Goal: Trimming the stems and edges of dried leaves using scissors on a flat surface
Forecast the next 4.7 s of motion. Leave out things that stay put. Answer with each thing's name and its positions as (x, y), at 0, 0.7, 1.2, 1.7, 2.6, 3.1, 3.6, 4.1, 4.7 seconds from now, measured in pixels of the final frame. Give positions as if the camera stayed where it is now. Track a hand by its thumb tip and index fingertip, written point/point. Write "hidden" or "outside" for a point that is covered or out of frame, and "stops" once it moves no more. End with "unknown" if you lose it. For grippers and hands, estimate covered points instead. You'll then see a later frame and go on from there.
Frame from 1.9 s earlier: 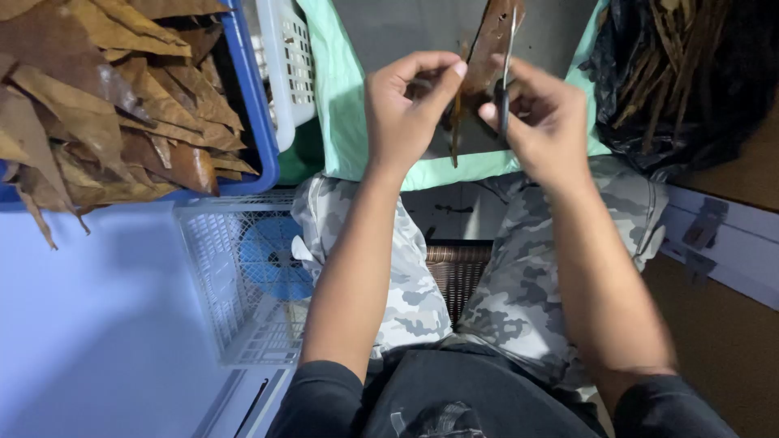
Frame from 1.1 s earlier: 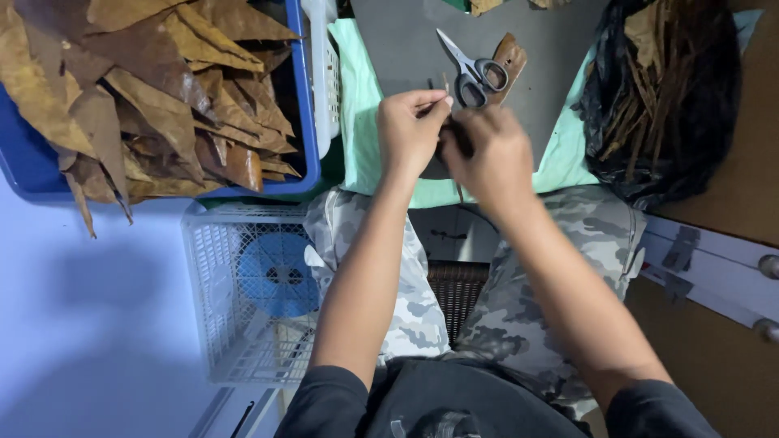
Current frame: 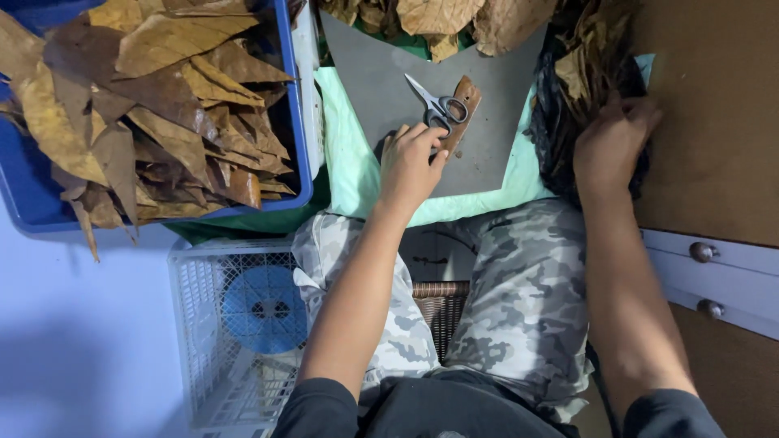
narrow brown leaf half: (460, 113) (460, 111) (457, 111) (426, 90) (162, 66) stops
glossy oval brown leaf: hidden hidden hidden outside outside outside outside outside (429, 77)
left hand: (444, 152)/(445, 136) (409, 142)/(415, 139) (417, 148)/(421, 130) (422, 143)/(424, 119) (454, 152)/(430, 108) (454, 153)/(425, 95) (457, 150)/(425, 95) (455, 154)/(427, 95) (440, 144)/(436, 111)
right hand: (609, 122)/(607, 95) (451, 155)/(444, 149) (447, 140)/(437, 132) (443, 100)/(426, 78) outside outside outside outside (461, 134)/(449, 87)

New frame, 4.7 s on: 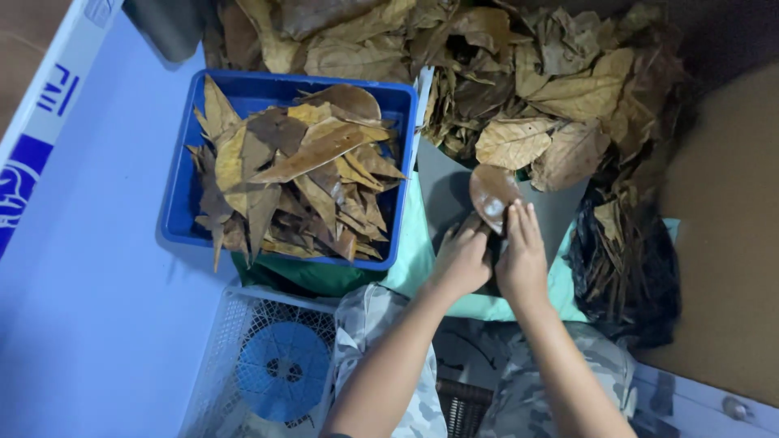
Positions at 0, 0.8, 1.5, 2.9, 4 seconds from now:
black-handled scissors: hidden hidden (498, 229) (507, 277) (511, 271)
glossy oval brown leaf: (494, 197) (480, 213) (461, 216) (440, 239) (442, 241)
left hand: (494, 249)/(494, 223) (470, 240)/(469, 242) (459, 244)/(445, 238) (505, 253)/(504, 254) (505, 254)/(506, 252)
right hand: (515, 246)/(512, 208) (504, 246)/(506, 218) (493, 242)/(507, 223) (505, 295)/(505, 284) (506, 279)/(498, 273)

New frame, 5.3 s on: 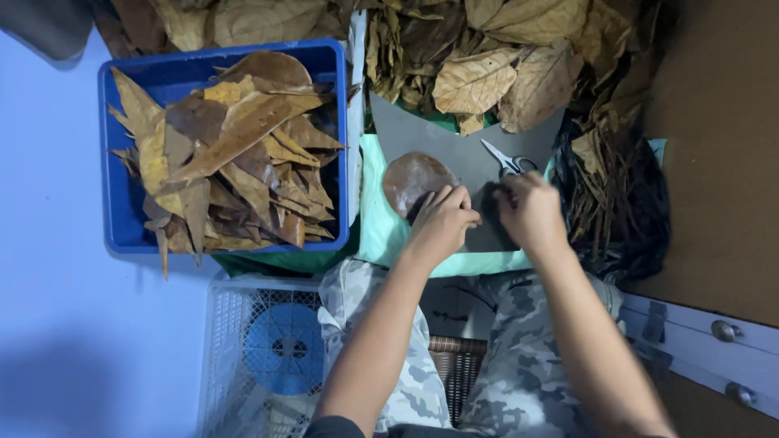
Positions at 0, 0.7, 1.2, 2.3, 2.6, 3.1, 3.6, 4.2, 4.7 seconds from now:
black-handled scissors: (508, 163) (508, 163) (508, 163) (510, 202) (488, 235) (474, 256) (473, 267) (471, 259) (471, 256)
glossy oval brown leaf: (420, 189) (442, 184) (454, 184) (465, 193) (461, 188) (464, 185) (466, 176) stops
left hand: (478, 222)/(464, 227) (452, 218)/(448, 214) (451, 213)/(441, 191) (477, 246)/(437, 204) (463, 243)/(430, 211) (458, 237)/(450, 235) (457, 232)/(449, 221) stops
right hand: (498, 196)/(501, 183) (550, 194)/(552, 190) (577, 184)/(580, 177) (508, 226)/(519, 216) (484, 255)/(495, 238) (476, 276)/(474, 259) (465, 267)/(461, 284) (469, 266)/(458, 277) (467, 261)/(457, 270)

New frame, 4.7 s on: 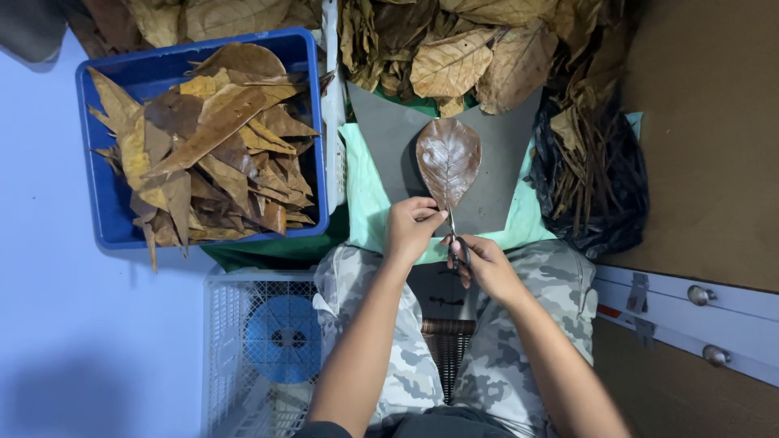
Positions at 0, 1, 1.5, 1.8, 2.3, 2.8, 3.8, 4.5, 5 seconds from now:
left hand: (446, 214)/(438, 204) (448, 217)/(440, 206) (447, 215)/(438, 206) (447, 214)/(438, 206) (447, 215)/(438, 207) (445, 212)/(443, 211) (449, 221)/(448, 222) stops

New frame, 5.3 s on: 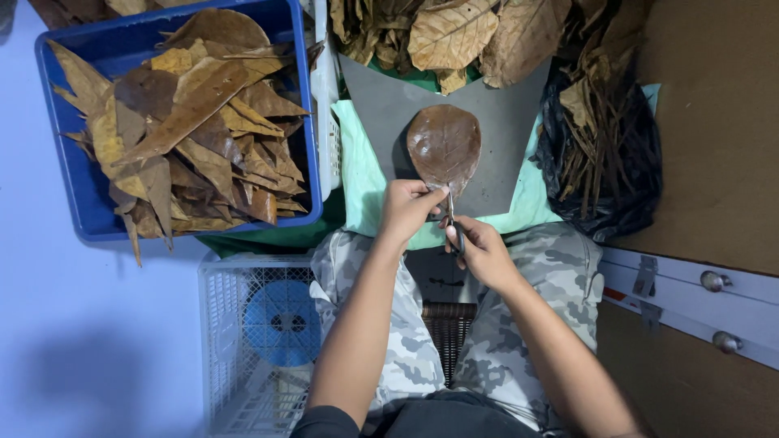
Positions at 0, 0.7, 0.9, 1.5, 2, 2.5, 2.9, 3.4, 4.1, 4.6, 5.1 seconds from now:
black-handled scissors: (453, 215) (461, 210) (461, 210) (460, 210) (460, 211) (456, 215) (455, 212) (464, 207) stops
glossy oval brown leaf: (443, 147) (453, 155) (452, 155) (449, 155) (448, 155) (451, 151) (446, 155) (460, 157) stops
left hand: (445, 192)/(445, 194) (454, 199)/(453, 201) (454, 199)/(454, 200) (454, 201)/(451, 199) (453, 200)/(451, 203) (450, 189)/(445, 193) (449, 189)/(446, 192) (458, 196)/(453, 198) stops
right hand: (448, 226)/(438, 232) (457, 218)/(449, 230) (456, 216)/(452, 232) (455, 220)/(449, 230) (454, 223)/(445, 224) (444, 232)/(441, 215) (451, 224)/(442, 220) (457, 214)/(460, 238) (457, 214)/(457, 230) stops

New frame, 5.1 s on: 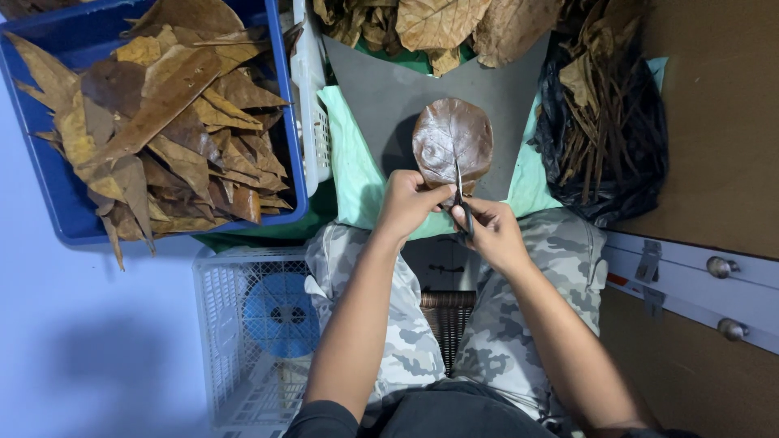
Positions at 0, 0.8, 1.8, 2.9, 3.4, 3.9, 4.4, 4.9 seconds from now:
glossy oval brown leaf: (453, 145) (456, 152) (461, 158) (459, 156) (458, 156) (456, 156) (445, 162) (460, 175)
left hand: (454, 189)/(451, 190) (454, 180)/(433, 198) (454, 190)/(444, 199) (458, 188)/(443, 200) (456, 188)/(441, 200) (457, 188)/(444, 197) (448, 170)/(432, 187) (454, 185)/(434, 203)
right hand: (453, 206)/(448, 216) (453, 206)/(449, 218) (455, 205)/(452, 218) (457, 206)/(449, 202) (452, 206)/(445, 207) (453, 207)/(446, 209) (441, 215)/(438, 208) (453, 207)/(444, 201)

